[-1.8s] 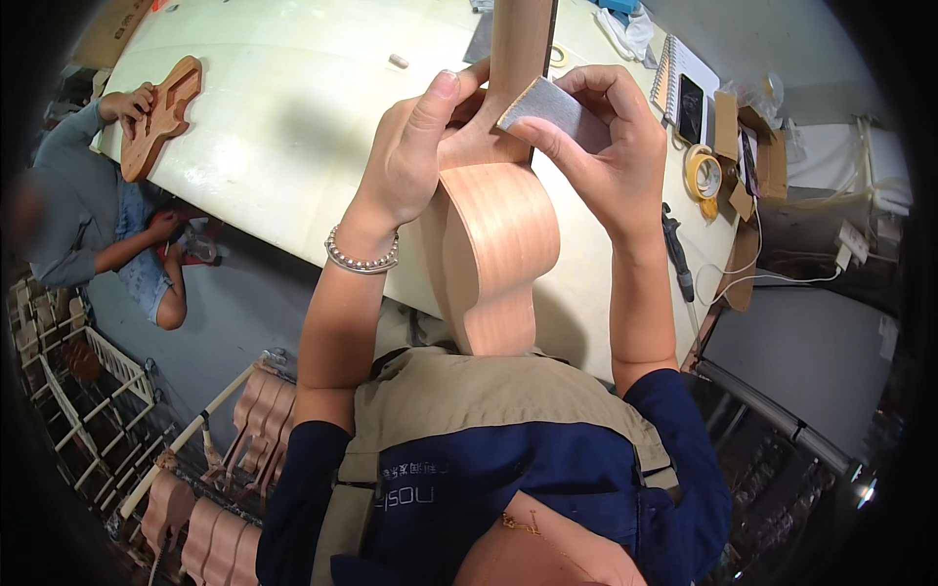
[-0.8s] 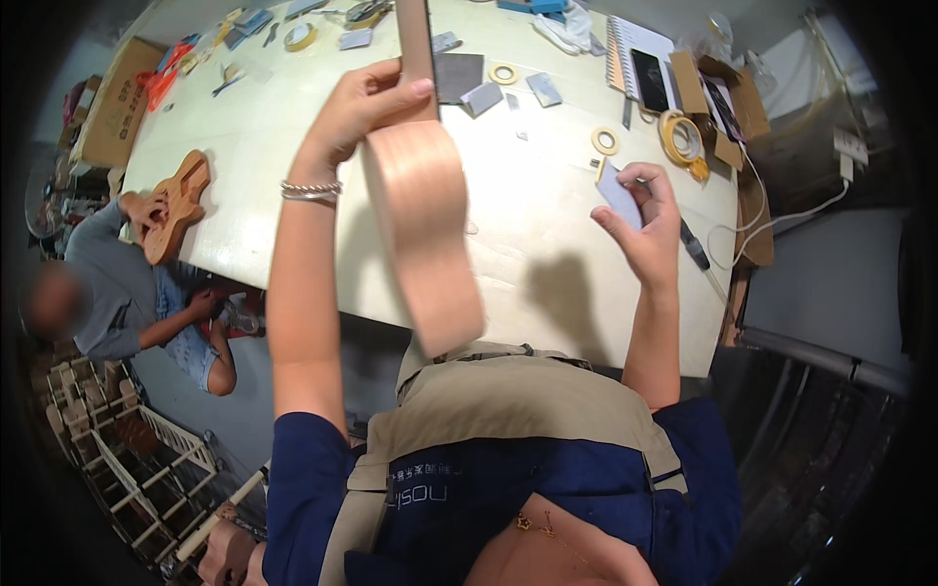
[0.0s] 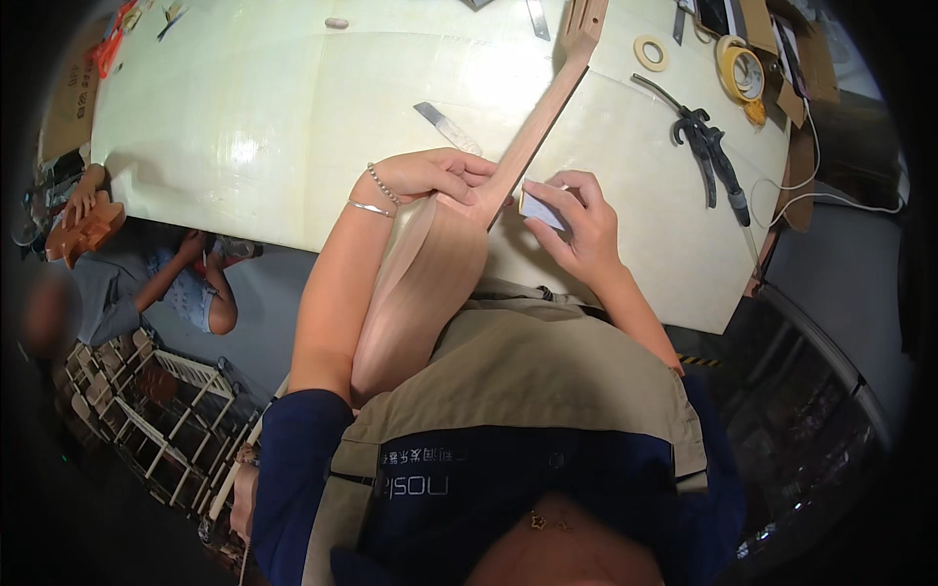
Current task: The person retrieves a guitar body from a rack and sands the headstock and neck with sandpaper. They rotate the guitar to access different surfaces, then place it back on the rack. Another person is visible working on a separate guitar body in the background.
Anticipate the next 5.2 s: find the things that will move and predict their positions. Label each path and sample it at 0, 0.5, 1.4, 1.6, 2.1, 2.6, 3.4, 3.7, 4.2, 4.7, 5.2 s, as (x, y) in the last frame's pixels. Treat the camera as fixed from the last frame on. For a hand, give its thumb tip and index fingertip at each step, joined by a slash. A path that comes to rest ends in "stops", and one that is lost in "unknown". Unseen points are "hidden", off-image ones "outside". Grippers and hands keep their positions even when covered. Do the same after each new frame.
unfinished wooden ukulele: (443, 252) (455, 244) (460, 241) (463, 242) (465, 243) (462, 243) (465, 242) (466, 244) (469, 246) (463, 241) (471, 240)
gray sandpaper block: (542, 209) (519, 200) (496, 178) (513, 182) (529, 196) (497, 192) (515, 191) (519, 194) (525, 196) (510, 168) (511, 194)
left hand: (483, 192)/(511, 182) (514, 142)/(534, 172) (526, 143)/(523, 176) (526, 146)/(525, 177) (526, 148)/(526, 179) (532, 149)/(529, 179) (532, 148)/(530, 180) (529, 147)/(520, 178) (533, 147)/(526, 182) (531, 139)/(518, 174) (534, 153)/(523, 185)
right hand: (530, 220)/(535, 193) (537, 229)/(502, 198) (529, 217)/(480, 183) (537, 222)/(490, 184) (547, 232)/(502, 189) (532, 223)/(476, 190) (536, 224)/(488, 197) (544, 231)/(501, 200) (551, 233)/(508, 196) (536, 213)/(490, 175) (545, 242)/(496, 210)

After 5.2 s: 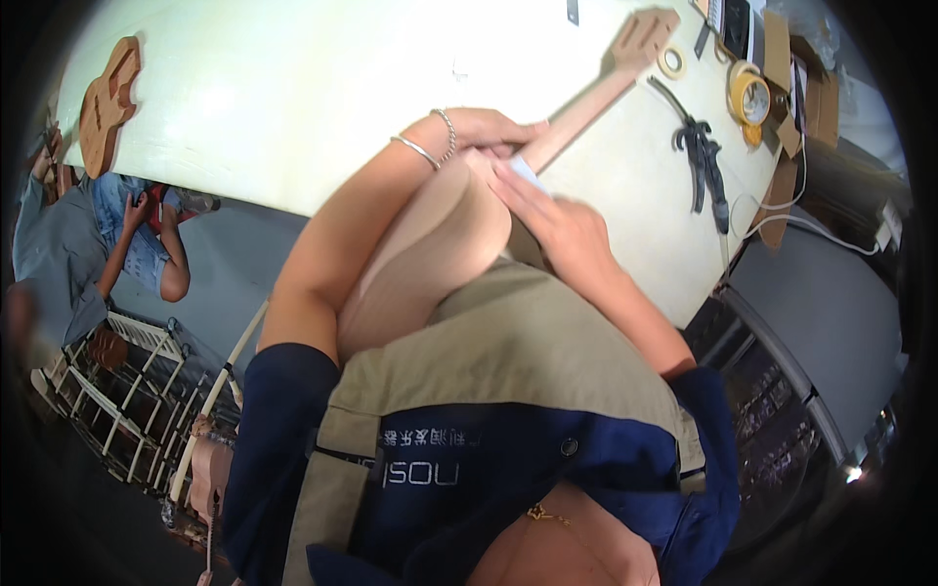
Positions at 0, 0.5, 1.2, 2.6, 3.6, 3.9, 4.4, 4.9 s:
unfinished wooden ukulele: (459, 212) (458, 216) (447, 206) (445, 109) (385, 232) (408, 197) (506, 144) (569, 143)
gray sandpaper block: (523, 174) (529, 170) (571, 187) (591, 56) (591, 56) (563, 40) (831, 165) (825, 180)
left hand: (537, 133)/(520, 163) (536, 130)/(531, 157) (520, 124)/(528, 155) unknown
right hand: (542, 225)/(500, 187) (548, 212)/(505, 174) (589, 222)/(562, 184) (644, 200)/(591, 142) (565, 162)/(547, 146) (544, 44)/(547, 17) (643, 74)/(664, 34) (637, 84)/(672, 69)

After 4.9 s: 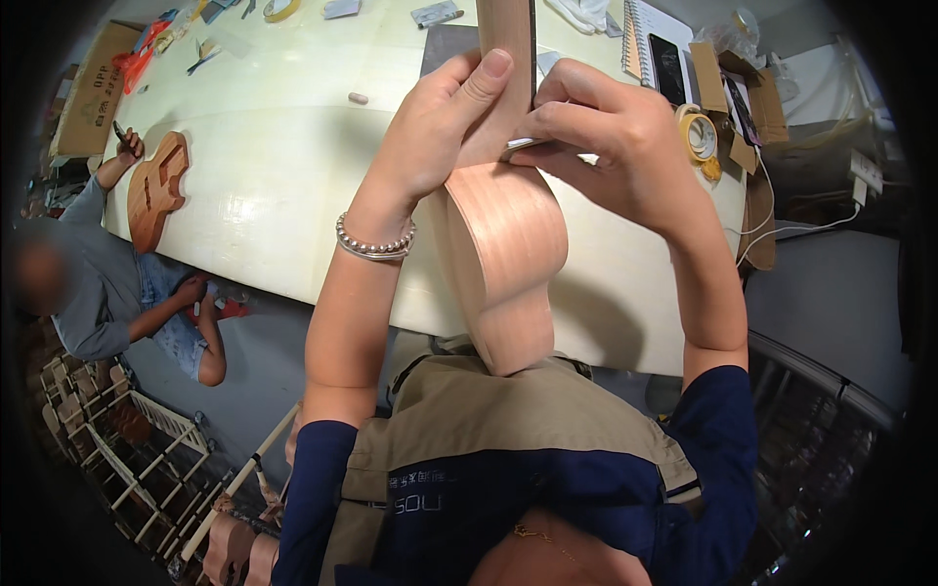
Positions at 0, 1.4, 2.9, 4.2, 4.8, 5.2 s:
unfinished wooden ukulele: (501, 212) (519, 224) (475, 208) (502, 274) (485, 250) (505, 246)
gray sandpaper block: (531, 144) (508, 154) (578, 140) (581, 104) stops
left hand: (494, 48)/(522, 73) (438, 29)/(559, 85) (469, 145)/(476, 68) (465, 283)/(405, 114) (446, 251)/(414, 132) (473, 259)/(458, 166)
right hand: (534, 158)/(547, 138) (527, 165)/(535, 147) (565, 155)/(579, 129) (629, 283)/(592, 246) (624, 281)/(592, 248) (621, 267)/(592, 236)

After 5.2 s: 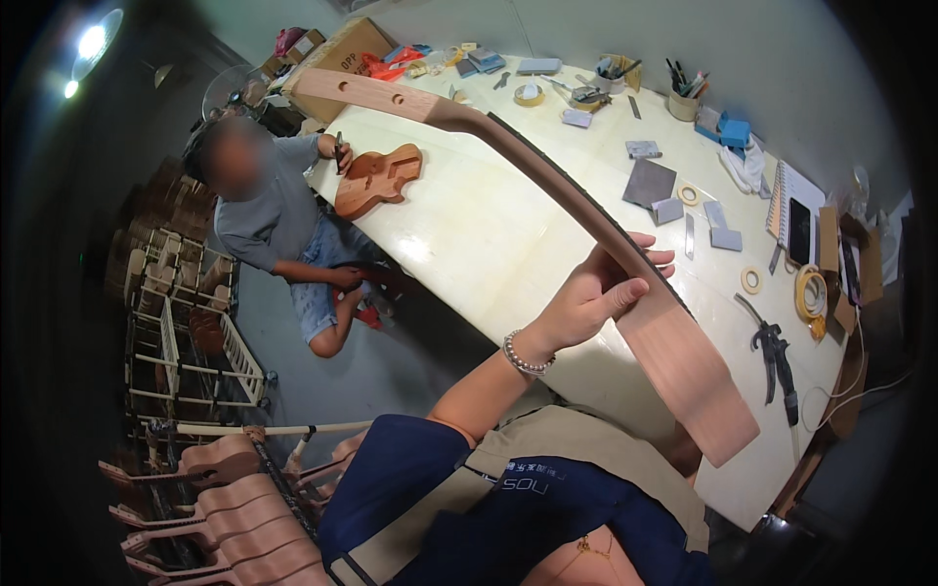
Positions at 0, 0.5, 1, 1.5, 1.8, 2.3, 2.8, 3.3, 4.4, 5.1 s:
unfinished wooden ukulele: (652, 322) (663, 307) (665, 317) (654, 312) (639, 295) (647, 310) (653, 317) (506, 285) (331, 436) (234, 454)
left hand: (645, 286)/(649, 237) (635, 264)/(622, 233) (609, 251)/(607, 214) (566, 222)/(604, 207) (538, 207)/(570, 166) (561, 225)/(582, 173) (583, 252)/(599, 191) (472, 209)/(465, 174) (319, 405)/(309, 404) (180, 436)/(176, 436)
right hand: (725, 384)/(711, 355) (742, 389)/(730, 361) (748, 396)/(731, 362) (737, 388)/(720, 365) (698, 391)/(671, 373) (677, 395)/(640, 382) (677, 385)/(634, 379) (682, 357)/(634, 358) (569, 299)/(544, 326) (439, 318)/(433, 343)

